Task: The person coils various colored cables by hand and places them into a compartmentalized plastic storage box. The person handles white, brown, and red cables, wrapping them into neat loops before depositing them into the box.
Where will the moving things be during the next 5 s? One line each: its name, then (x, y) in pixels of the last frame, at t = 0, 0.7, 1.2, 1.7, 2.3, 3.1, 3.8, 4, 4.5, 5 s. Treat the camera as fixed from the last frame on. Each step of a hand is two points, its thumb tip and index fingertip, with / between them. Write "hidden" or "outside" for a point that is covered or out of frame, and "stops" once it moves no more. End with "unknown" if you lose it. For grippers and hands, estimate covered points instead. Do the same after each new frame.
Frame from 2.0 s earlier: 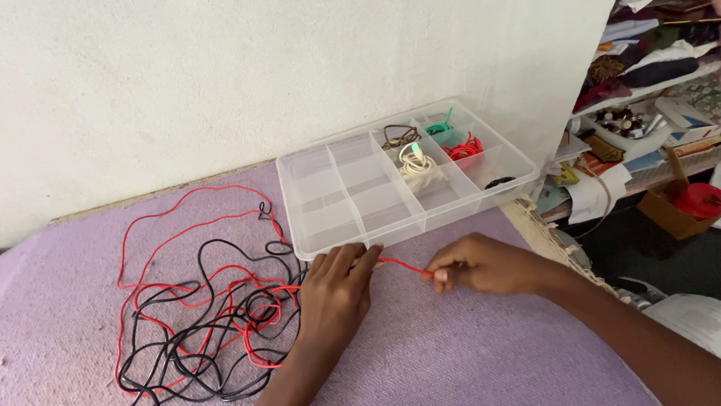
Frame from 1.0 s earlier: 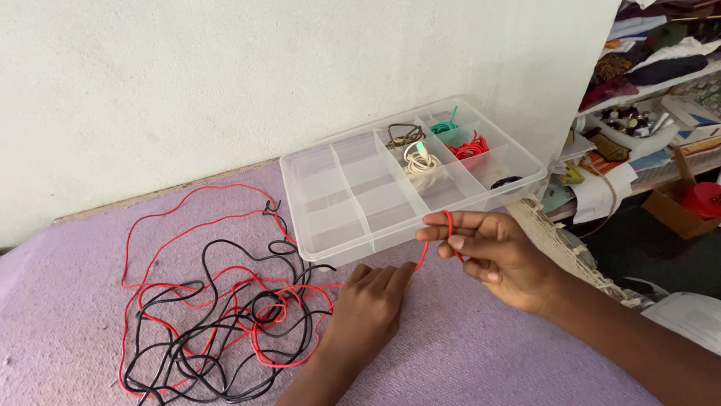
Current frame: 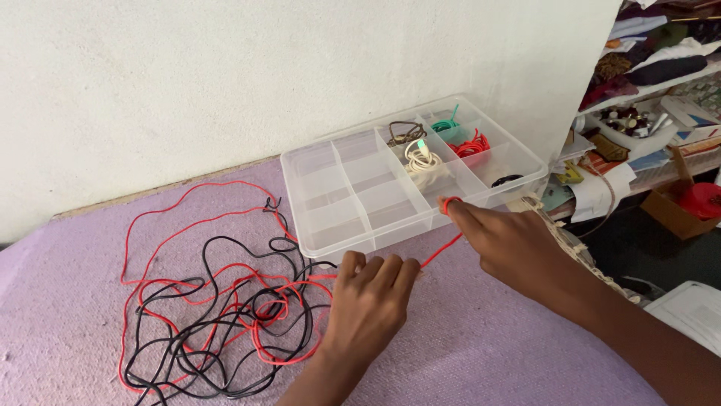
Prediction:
red cable: (444, 246) (436, 290) (449, 254) (446, 232) (439, 229) (434, 278) (433, 281) (432, 267) (426, 255) (410, 262)
left hand: (416, 276)/(407, 274) (384, 269)/(395, 257) (398, 271)/(406, 253) (421, 285)/(422, 268) (417, 280)/(416, 267) (417, 278)/(409, 273) (409, 293)/(415, 274) (413, 292)/(410, 284) (412, 287)/(414, 290) (401, 261)/(409, 297)
right hand: (489, 238)/(453, 202) (472, 307)/(440, 319) (467, 279)/(429, 270) (456, 244)/(428, 209) (448, 241)/(423, 203) (473, 284)/(431, 277) (454, 300)/(415, 289) (446, 283)/(406, 263) (431, 273)/(406, 242) (426, 293)/(398, 250)

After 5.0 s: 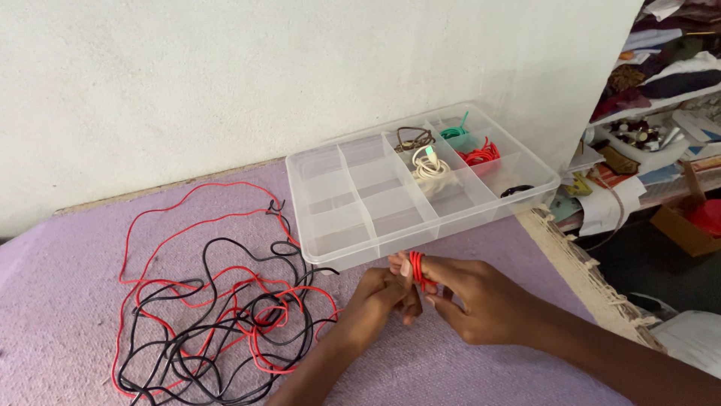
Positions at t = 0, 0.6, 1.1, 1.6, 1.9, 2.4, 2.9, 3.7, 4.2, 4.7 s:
red cable: (417, 270) (421, 271) (438, 268) (439, 285) (441, 286) (433, 281) (430, 281) (413, 263) (412, 263) (418, 268)
left hand: (408, 269)/(414, 306) (410, 273)/(399, 313) (404, 260)/(410, 266) (428, 284)/(433, 273) (430, 282)/(435, 278) (423, 278)/(428, 273) (419, 276)/(433, 279) (401, 260)/(416, 265) (401, 258)/(413, 261) (409, 265)/(419, 267)
right hand: (432, 302)/(405, 257) (431, 300)/(404, 259) (443, 291)/(411, 254) (449, 307)/(417, 284) (449, 308)/(415, 280) (443, 301)/(413, 275) (449, 275)/(435, 262) (437, 283)/(430, 285) (430, 282)/(429, 278) (435, 272)/(427, 266)

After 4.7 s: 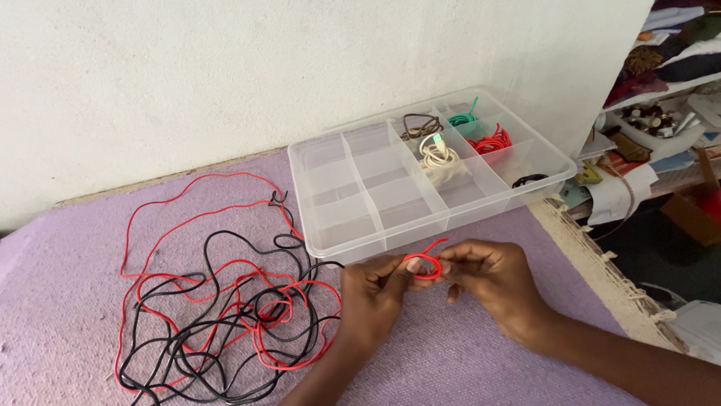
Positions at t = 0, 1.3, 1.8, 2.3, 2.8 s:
left hand: (416, 262)/(428, 264) (418, 259)/(424, 259) (419, 261)/(423, 270) (422, 265)/(404, 297) (419, 262)/(423, 278)
right hand: (444, 269)/(435, 262) (434, 276)/(434, 254) (442, 275)/(436, 261) (445, 274)/(452, 270) (463, 260)/(461, 253)

